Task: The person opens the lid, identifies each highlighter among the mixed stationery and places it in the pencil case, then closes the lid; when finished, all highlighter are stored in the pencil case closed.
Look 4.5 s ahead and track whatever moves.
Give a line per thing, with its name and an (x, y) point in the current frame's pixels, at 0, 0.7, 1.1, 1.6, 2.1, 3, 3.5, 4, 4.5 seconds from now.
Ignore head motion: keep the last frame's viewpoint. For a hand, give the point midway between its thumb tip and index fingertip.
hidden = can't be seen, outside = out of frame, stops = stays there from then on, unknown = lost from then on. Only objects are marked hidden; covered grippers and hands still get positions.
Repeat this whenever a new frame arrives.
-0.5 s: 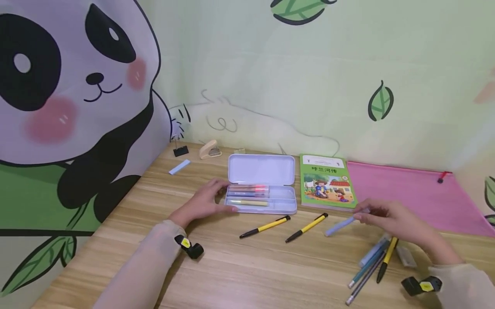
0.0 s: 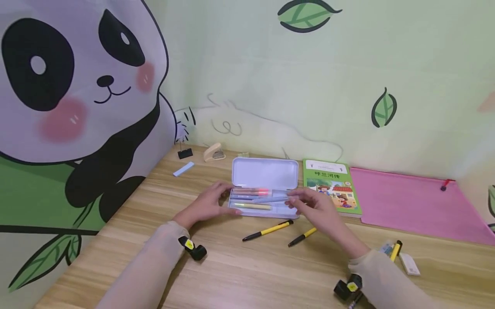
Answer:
periwinkle highlighter: (270, 200) (253, 206) (252, 210) stops
light blue highlighter: (386, 249) (386, 249) (386, 249) (386, 249) (386, 249) (386, 249) (386, 249) (372, 249) (367, 243)
right hand: (284, 195) (262, 200) (263, 203) (263, 205) (264, 205) (302, 217) (365, 237) (366, 236) (362, 232)

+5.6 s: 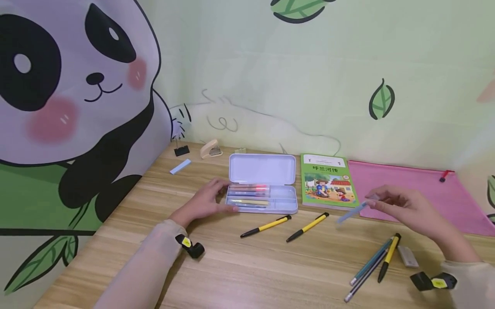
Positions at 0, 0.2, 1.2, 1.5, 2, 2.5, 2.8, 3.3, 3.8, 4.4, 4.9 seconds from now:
lavender hinged pencil case: (262, 186) (262, 186) (262, 186) (262, 186) (262, 186) (262, 186) (262, 186) (262, 186) (262, 186) (261, 196) (261, 196)
light blue highlighter: (354, 211) (341, 201) (252, 204) (250, 204) (249, 204) (249, 204) (249, 204) (249, 203) (249, 203) (249, 203) hidden
right hand: (357, 198) (348, 189) (261, 200) (259, 200) (258, 200) (258, 200) (258, 200) (259, 200) (274, 180) (283, 178) (276, 188)

